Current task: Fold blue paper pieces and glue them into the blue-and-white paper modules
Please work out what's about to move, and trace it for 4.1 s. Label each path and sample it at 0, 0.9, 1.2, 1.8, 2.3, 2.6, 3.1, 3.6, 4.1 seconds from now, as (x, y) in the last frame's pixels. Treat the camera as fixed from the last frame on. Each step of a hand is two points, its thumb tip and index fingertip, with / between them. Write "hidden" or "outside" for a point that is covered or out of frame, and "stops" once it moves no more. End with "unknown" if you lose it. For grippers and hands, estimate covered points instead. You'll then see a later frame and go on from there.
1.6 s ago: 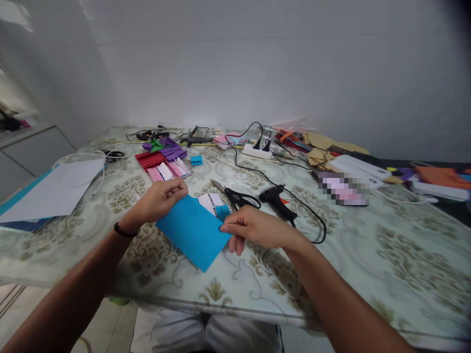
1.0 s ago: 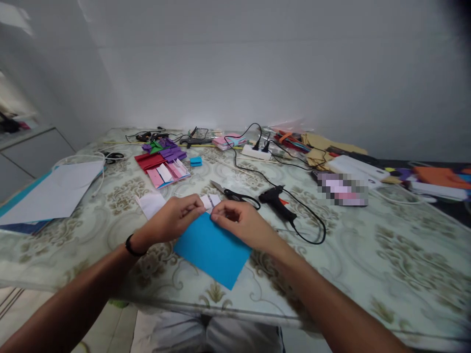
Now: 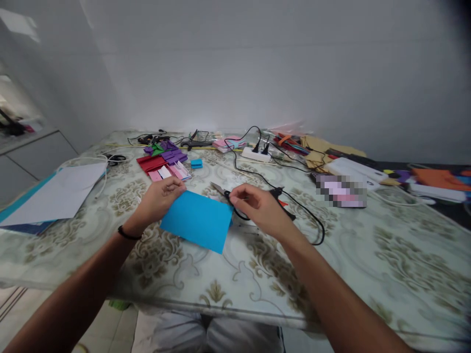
blue paper sheet: (197, 221) (215, 253) (209, 231) (213, 240) (211, 255) (211, 255) (212, 249) (219, 242) (212, 244)
left hand: (187, 188)/(184, 192) (207, 219)/(207, 223) (196, 201)/(192, 205) (205, 212)/(203, 216) (206, 229)/(210, 230) (204, 231)/(206, 232) (198, 226)/(198, 225) (197, 204)/(194, 204) (207, 223)/(207, 228)
right hand: (229, 199)/(231, 201) (219, 228)/(219, 227) (236, 216)/(236, 216) (223, 219)/(223, 220) (217, 234)/(216, 233) (216, 235)/(215, 233) (222, 231)/(221, 230) (231, 226)/(229, 225) (224, 227)/(222, 227)

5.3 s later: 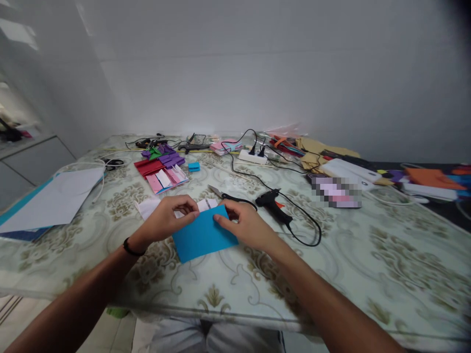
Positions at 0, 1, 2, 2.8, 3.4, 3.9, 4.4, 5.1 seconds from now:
blue paper sheet: (204, 234) (206, 248) (218, 250) (232, 224) (224, 234) (211, 211) (205, 231) (206, 252)
left hand: (199, 213)/(197, 215) (194, 225)/(197, 226) (207, 231)/(208, 229) (197, 220)/(194, 220) (209, 233)/(204, 232) (199, 207)/(190, 216) (196, 202)/(206, 196) (198, 214)/(213, 210)
right hand: (214, 216)/(225, 221) (213, 218)/(213, 224) (218, 220)/(220, 228) (242, 194)/(244, 201) (224, 203)/(228, 210) (229, 194)/(236, 200) (221, 206)/(228, 212) (217, 214)/(219, 222)

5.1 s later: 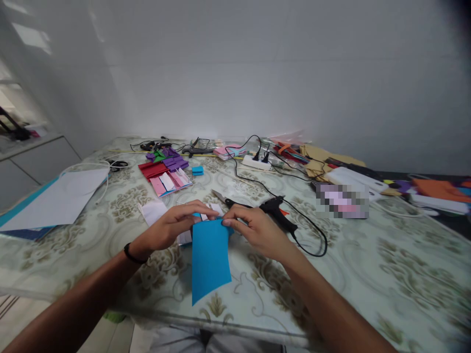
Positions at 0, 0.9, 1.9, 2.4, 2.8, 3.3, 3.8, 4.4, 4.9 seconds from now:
blue paper sheet: (210, 258) (230, 262) (250, 307) (250, 310) (249, 310) (251, 310) (252, 311) (256, 291) (259, 294)
blue paper half sheet: hidden hidden (204, 302) (203, 301) (201, 300) (203, 299) (203, 300) (210, 282) (210, 282)
left hand: (203, 218)/(218, 215) (202, 228)/(206, 225) (210, 279)/(222, 257) (212, 282)/(225, 255) (212, 283)/(224, 253) (216, 282)/(224, 253) (216, 284)/(223, 255) (222, 296)/(227, 261) (225, 300)/(228, 261)
right hand: (222, 220)/(224, 227) (230, 209)/(220, 212) (255, 258)/(250, 261) (261, 258)/(254, 257) (263, 259)/(252, 255) (268, 270)/(261, 256) (270, 277)/(264, 256) (269, 273)/(262, 254) (273, 280)/(263, 260)

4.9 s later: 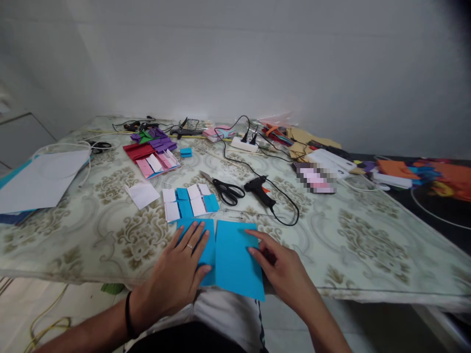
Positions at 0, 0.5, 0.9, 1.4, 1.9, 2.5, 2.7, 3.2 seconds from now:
blue paper sheet: (238, 258) (235, 250) (236, 248) (236, 248) (237, 250) (238, 250) (238, 250) (243, 248)
left hand: (209, 265)/(212, 234) (205, 258)/(212, 234) (209, 262)/(216, 235) (208, 263)/(216, 235) (208, 265)/(216, 234) (207, 267)/(216, 235) (208, 268)/(216, 235) (218, 285)/(216, 237)
right hand: (250, 246)/(243, 231) (249, 248)/(244, 236) (250, 250)/(243, 240) (250, 252)/(243, 245) (252, 257)/(246, 250) (256, 269)/(249, 261) (253, 271)/(246, 261) (260, 272)/(254, 266)

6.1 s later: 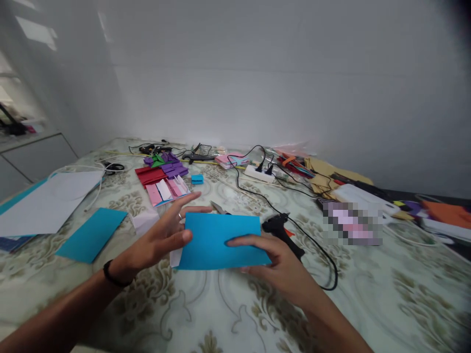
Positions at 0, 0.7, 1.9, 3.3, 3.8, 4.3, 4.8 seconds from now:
blue paper sheet: (222, 241) (222, 245) (215, 257) (219, 288) (220, 292) (218, 286) (223, 281)
left hand: (194, 234)/(203, 200) (209, 255)/(215, 239) (210, 255)/(201, 265) (207, 246)/(211, 233) (208, 247)/(213, 235) (208, 244)/(214, 231) (214, 261)/(219, 239)
right hand: (232, 263)/(226, 246) (234, 239)/(237, 259) (216, 234)/(222, 245) (218, 242)/(226, 259) (222, 238)/(229, 257) (218, 238)/(228, 259) (221, 236)/(229, 253)

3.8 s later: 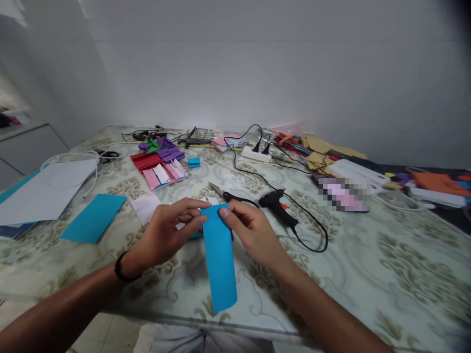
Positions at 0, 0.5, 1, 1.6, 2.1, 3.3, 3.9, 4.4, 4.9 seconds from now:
blue paper sheet: (219, 256) (217, 251) (222, 247) (216, 234) (217, 230) (213, 238) (217, 251) (219, 254) (215, 243)
left hand: (207, 219)/(211, 208) (206, 216)/(212, 205) (213, 231)/(217, 213) (208, 220)/(210, 201) (210, 224)/(213, 195) (203, 209)/(203, 191) (208, 217)/(210, 208) (206, 214)/(208, 200) (202, 208)/(203, 195)
right hand: (219, 207)/(227, 226) (215, 209)/(226, 228) (218, 207)/(227, 224) (213, 212)/(218, 226) (213, 213)/(227, 226) (214, 211)/(229, 231) (216, 208)/(229, 223) (216, 208)/(228, 228) (210, 213)/(226, 234)

